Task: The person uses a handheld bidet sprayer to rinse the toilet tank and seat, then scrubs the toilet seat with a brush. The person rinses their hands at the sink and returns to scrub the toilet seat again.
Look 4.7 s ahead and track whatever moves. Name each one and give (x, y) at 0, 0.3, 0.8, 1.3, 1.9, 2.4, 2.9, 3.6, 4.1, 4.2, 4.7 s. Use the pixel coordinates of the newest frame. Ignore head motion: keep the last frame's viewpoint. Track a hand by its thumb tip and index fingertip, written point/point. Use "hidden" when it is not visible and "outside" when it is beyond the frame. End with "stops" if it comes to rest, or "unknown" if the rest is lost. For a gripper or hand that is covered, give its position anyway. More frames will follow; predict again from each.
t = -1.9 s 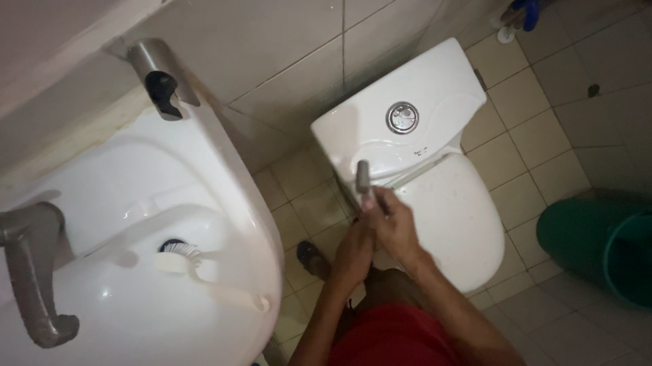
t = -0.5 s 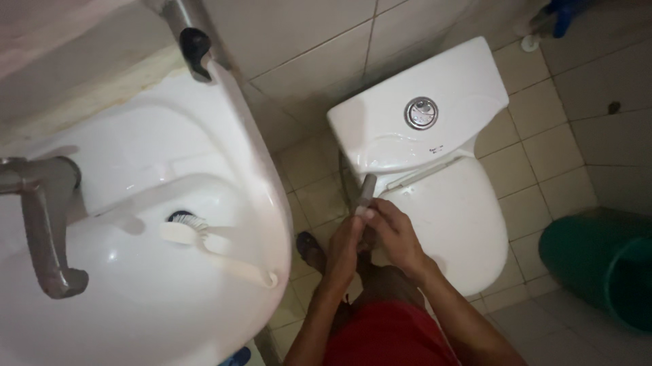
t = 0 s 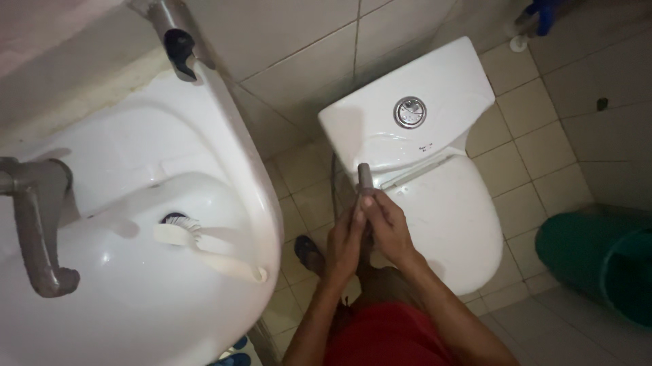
metal handheld bidet sprayer with hose: (366, 189) (375, 166) (374, 159) (384, 149) (405, 103) (443, 99) (451, 142) (437, 171) (462, 165) (451, 166) (381, 182)
left hand: (359, 210)/(360, 199) (370, 220)/(367, 210) (380, 215)/(374, 195) (394, 215)/(385, 185) (378, 251)/(370, 237) (383, 243)/(377, 224) (387, 249)/(381, 233) (417, 246)/(409, 225) (426, 242)/(414, 216) (423, 241)/(409, 216) (408, 246)/(402, 224)
right hand: (368, 201)/(358, 194) (377, 177)/(370, 169) (375, 167)/(372, 158) (385, 159)/(384, 149) (403, 109)/(403, 101) (438, 107)/(437, 101) (447, 147)/(445, 143) (439, 178)/(437, 169) (459, 174)/(453, 166) (450, 177)/(445, 166) (381, 191)/(382, 177)

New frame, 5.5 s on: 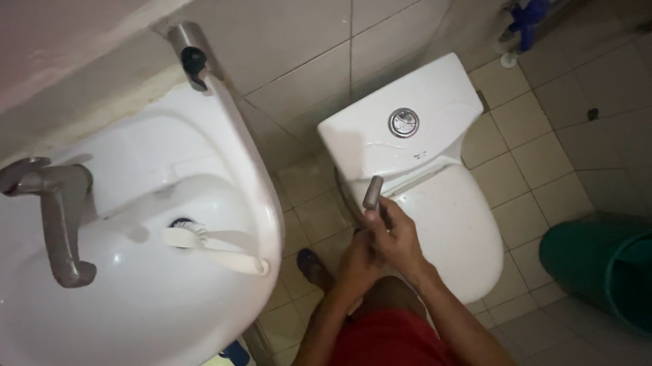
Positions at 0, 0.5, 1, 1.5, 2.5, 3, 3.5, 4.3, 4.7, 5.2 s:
metal handheld bidet sprayer with hose: (372, 204) (376, 209) (377, 188) (407, 154) (454, 155) (429, 139) (429, 143) (367, 151) (392, 139) (426, 133)
left hand: (388, 244)/(385, 234) (385, 247)/(382, 233) (376, 243)/(373, 222) (389, 244)/(384, 225) (386, 260)/(383, 239) (374, 258)/(370, 244) (380, 250)/(376, 231) (381, 231)/(385, 208) (386, 224)/(384, 206) (386, 238)/(385, 218)
right hand: (369, 214)/(371, 202) (371, 228)/(376, 203) (378, 207)/(381, 183) (404, 167)/(400, 152) (440, 171)/(450, 147) (424, 153)/(430, 138) (428, 146)/(417, 145) (364, 161)/(368, 154) (388, 149)/(391, 141) (420, 144)/(423, 132)

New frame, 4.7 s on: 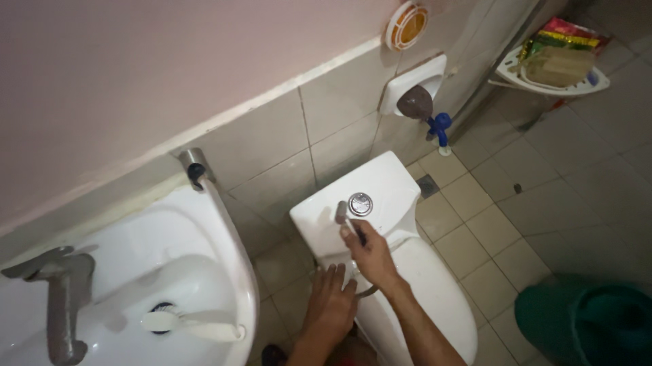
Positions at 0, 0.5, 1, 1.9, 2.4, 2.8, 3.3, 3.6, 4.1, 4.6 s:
metal handheld bidet sprayer with hose: (347, 223) (373, 215) (381, 217) (371, 218) (406, 239) (407, 261) (379, 268) (335, 284) (368, 243) (368, 263)
left hand: (355, 299)/(352, 282) (358, 313)/(354, 293) (352, 325)/(347, 305) (346, 329)/(342, 311) (351, 336)/(346, 320) (353, 335)/(348, 317) (344, 336)/(338, 312) (336, 337)/(331, 320) (342, 338)/(336, 324) (361, 323)/(355, 302)
right hand: (344, 230)/(348, 224) (369, 224)/(372, 215) (378, 225)/(377, 218) (367, 228)/(370, 219) (400, 245)/(402, 236) (405, 268)/(405, 259) (376, 281)/(376, 267) (335, 295)/(336, 278) (365, 256)/(366, 241) (365, 277)/(367, 259)

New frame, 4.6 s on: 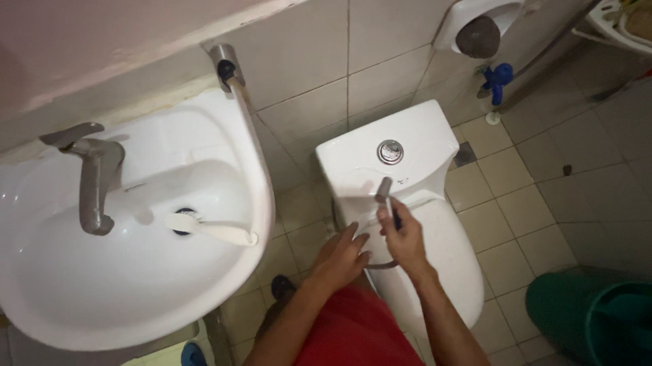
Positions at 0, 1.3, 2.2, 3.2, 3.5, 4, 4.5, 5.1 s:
metal handheld bidet sprayer with hose: (386, 200) (416, 214) (374, 206) (364, 201) (364, 202) (333, 208) (368, 176) (406, 176)
left hand: (368, 255)/(366, 236) (356, 268)/(354, 255) (376, 255)/(371, 236) (375, 262)/(371, 241) (365, 263)/(361, 244) (353, 262)/(352, 250) (358, 264)/(354, 252) (374, 260)/(369, 241)
right hand: (381, 212)/(386, 197) (410, 226)/(412, 215) (369, 219)/(371, 205) (362, 212)/(364, 200) (362, 213)/(361, 201) (332, 219)/(335, 205) (365, 185)/(365, 176) (403, 185)/(401, 176)

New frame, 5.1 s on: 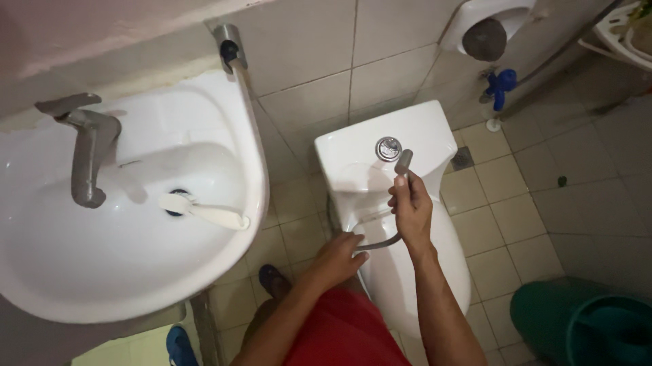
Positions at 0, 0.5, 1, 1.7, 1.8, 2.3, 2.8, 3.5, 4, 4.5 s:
metal handheld bidet sprayer with hose: (403, 172) (406, 191) (410, 198) (363, 213) (365, 214) (356, 215) (330, 230) (328, 222) (354, 201) (359, 186)
left hand: (367, 254)/(363, 236) (378, 259)/(373, 240) (381, 266)/(376, 246) (368, 251)/(367, 237) (365, 251)/(364, 243) (351, 240)/(357, 237) (325, 248)/(327, 248) (321, 234)/(329, 239) (350, 213)/(352, 218) (356, 195)/(358, 204)
right hand: (400, 180)/(399, 172) (402, 198)/(400, 190) (404, 209)/(405, 198) (359, 223)/(359, 212) (361, 224)/(359, 214) (356, 223)/(351, 214) (328, 236)/(326, 227) (330, 228)/(324, 230) (330, 192)/(334, 162) (333, 166)/(334, 136)

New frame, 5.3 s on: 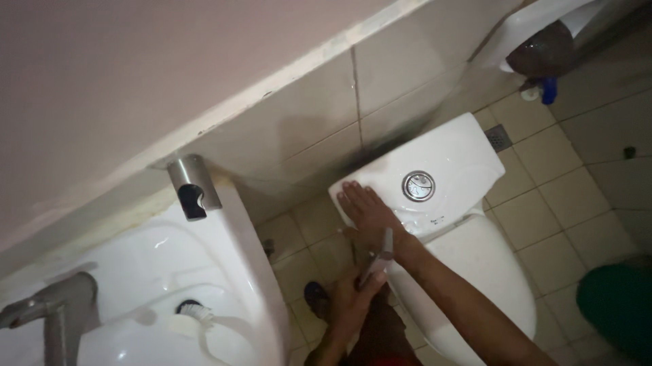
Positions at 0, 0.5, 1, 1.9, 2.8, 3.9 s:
metal handheld bidet sprayer with hose: (382, 256) (393, 255) (403, 238) (396, 246) (420, 251) (376, 263)
left hand: (379, 275)/(378, 266) (392, 275)/(387, 275) (401, 257)/(391, 265) (393, 262)/(387, 270) (416, 271)/(408, 269) (376, 278)/(367, 272)
right hand: (342, 231)/(341, 192) (467, 131)/(500, 114) (383, 181)/(395, 155) (506, 160)/(537, 144) (429, 225)/(442, 192) (389, 251)/(397, 222)

